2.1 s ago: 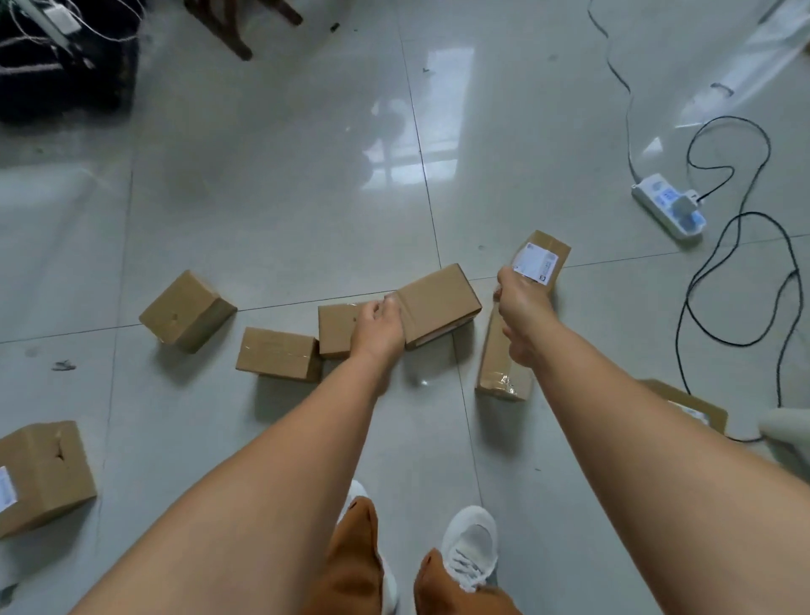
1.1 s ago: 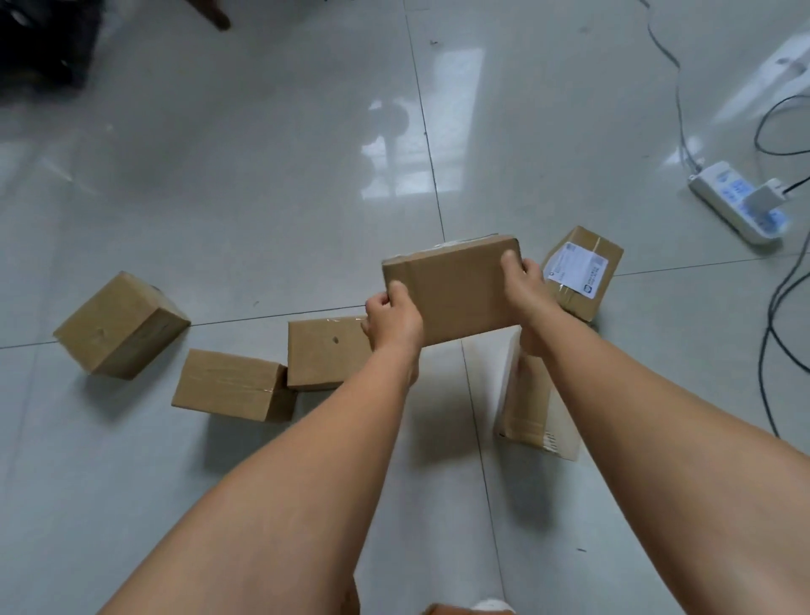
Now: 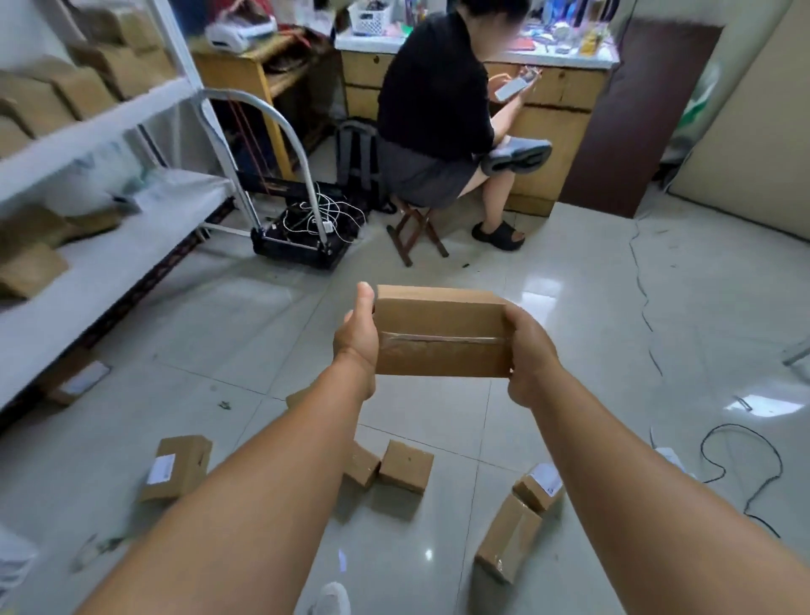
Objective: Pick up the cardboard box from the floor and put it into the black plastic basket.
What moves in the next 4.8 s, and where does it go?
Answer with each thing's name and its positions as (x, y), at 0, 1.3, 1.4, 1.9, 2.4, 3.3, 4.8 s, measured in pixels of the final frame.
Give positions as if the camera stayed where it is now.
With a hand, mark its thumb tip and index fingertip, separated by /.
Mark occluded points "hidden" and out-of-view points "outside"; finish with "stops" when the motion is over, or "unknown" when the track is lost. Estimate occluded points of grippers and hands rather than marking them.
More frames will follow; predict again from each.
flat cardboard box with shipping label: (443, 332) outside hidden outside outside outside outside
right hand: (501, 305)/(486, 317) outside outside outside outside outside outside

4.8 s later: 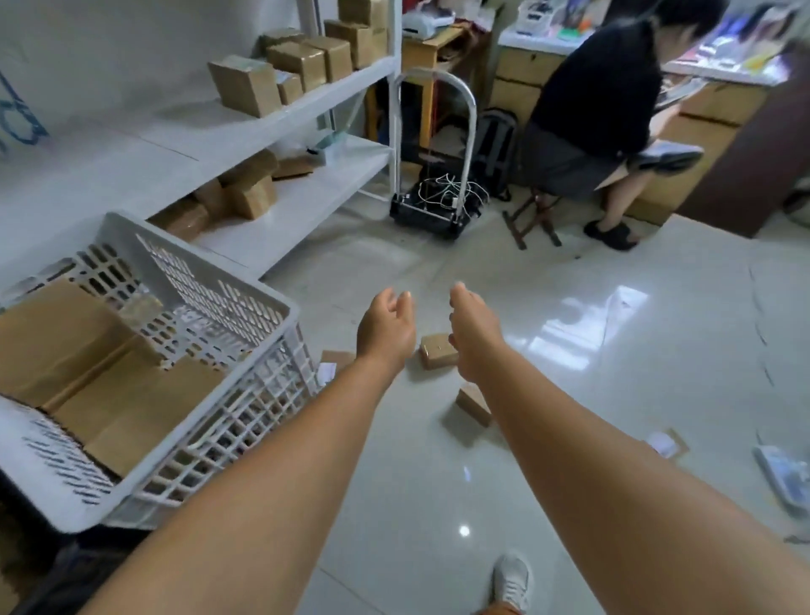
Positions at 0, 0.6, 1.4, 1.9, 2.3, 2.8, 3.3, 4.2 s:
small taped cardboard box: (473, 403) (473, 403) (473, 403) (481, 401) (489, 374) (520, 307) (492, 255) (165, 288)
left hand: (405, 289)/(391, 285) (538, 328)/(532, 334) (480, 374)/(467, 372) (473, 380)/(462, 378) (472, 340)/(473, 350) (483, 264)/(496, 287) (461, 222)/(466, 246) (89, 309)/(44, 303)
right hand: (456, 292)/(443, 298) (609, 335)/(591, 347) (515, 393)/(511, 396) (502, 399)/(501, 403) (523, 359)/(510, 369) (578, 274)/(553, 290) (552, 218)/(533, 235) (216, 268)/(197, 247)

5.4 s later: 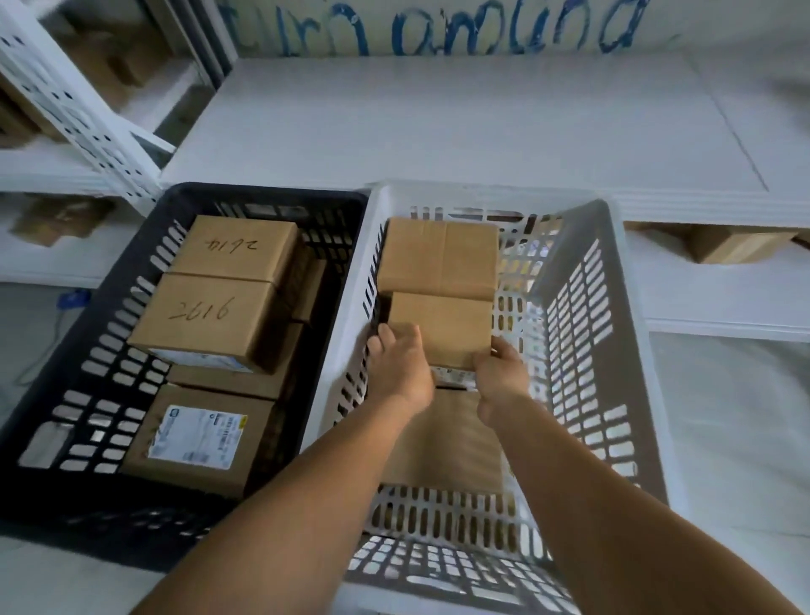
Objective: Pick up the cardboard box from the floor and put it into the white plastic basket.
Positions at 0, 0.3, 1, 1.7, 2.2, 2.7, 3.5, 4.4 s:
small taped cardboard box: (440, 332) (424, 334) (418, 329) stops
left hand: (411, 369)/(411, 321) (412, 364)/(403, 314) (485, 403)/(461, 355) outside outside outside outside outside
right hand: (482, 361)/(487, 339) (462, 364)/(464, 337) (558, 427)/(570, 397) outside outside outside outside outside

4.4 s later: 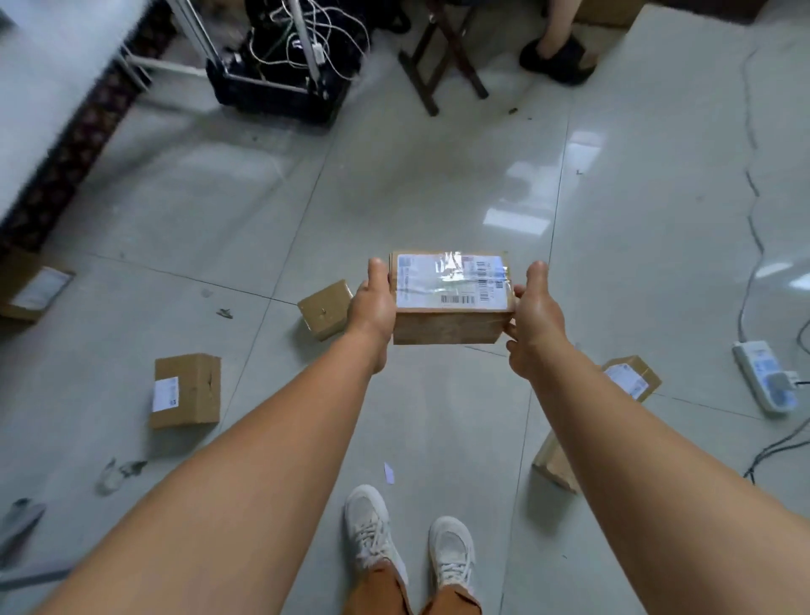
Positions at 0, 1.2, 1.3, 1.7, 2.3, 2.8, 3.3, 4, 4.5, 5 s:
small taped cardboard box: (452, 295) hidden hidden hidden outside outside outside outside stops

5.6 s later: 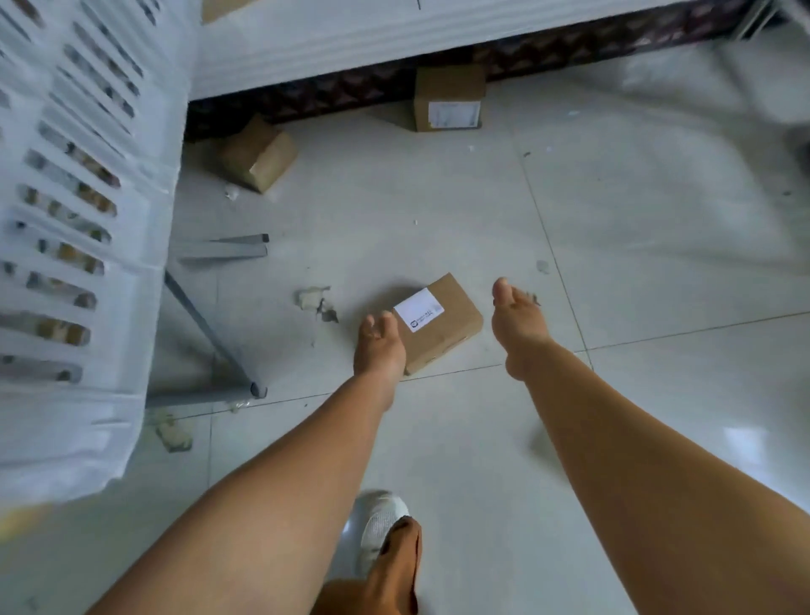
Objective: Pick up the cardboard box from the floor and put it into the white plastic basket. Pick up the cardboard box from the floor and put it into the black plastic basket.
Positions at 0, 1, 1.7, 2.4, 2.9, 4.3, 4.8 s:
cardboard box marked 2617: (434, 322) (460, 306) hidden hidden hidden hidden hidden
left hand: (383, 310)/(371, 314) (391, 282)/(390, 290) unknown
right hand: (502, 285)/(496, 295) (517, 262)/(523, 261) unknown

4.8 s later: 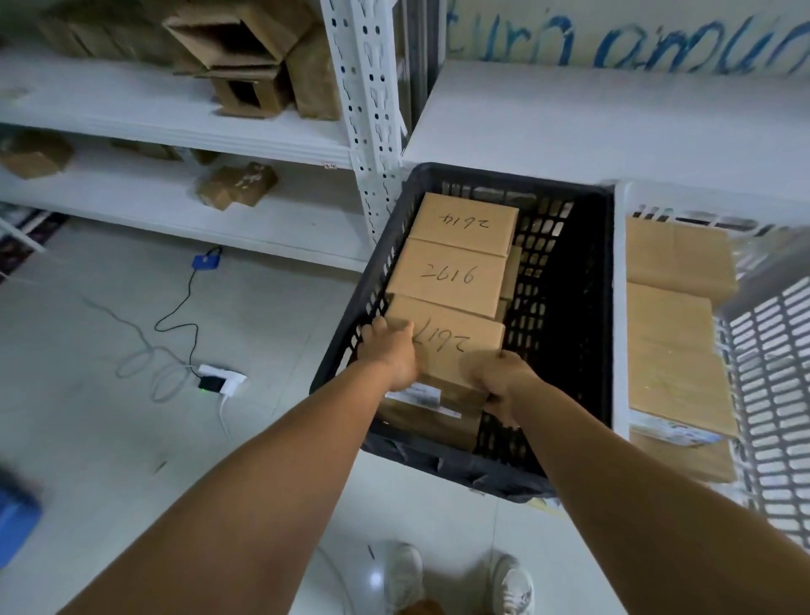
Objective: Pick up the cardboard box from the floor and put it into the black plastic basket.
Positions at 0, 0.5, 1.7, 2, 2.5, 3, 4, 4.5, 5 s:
left hand: (408, 363)/(410, 319) (427, 343)/(407, 302) outside outside outside outside outside outside outside

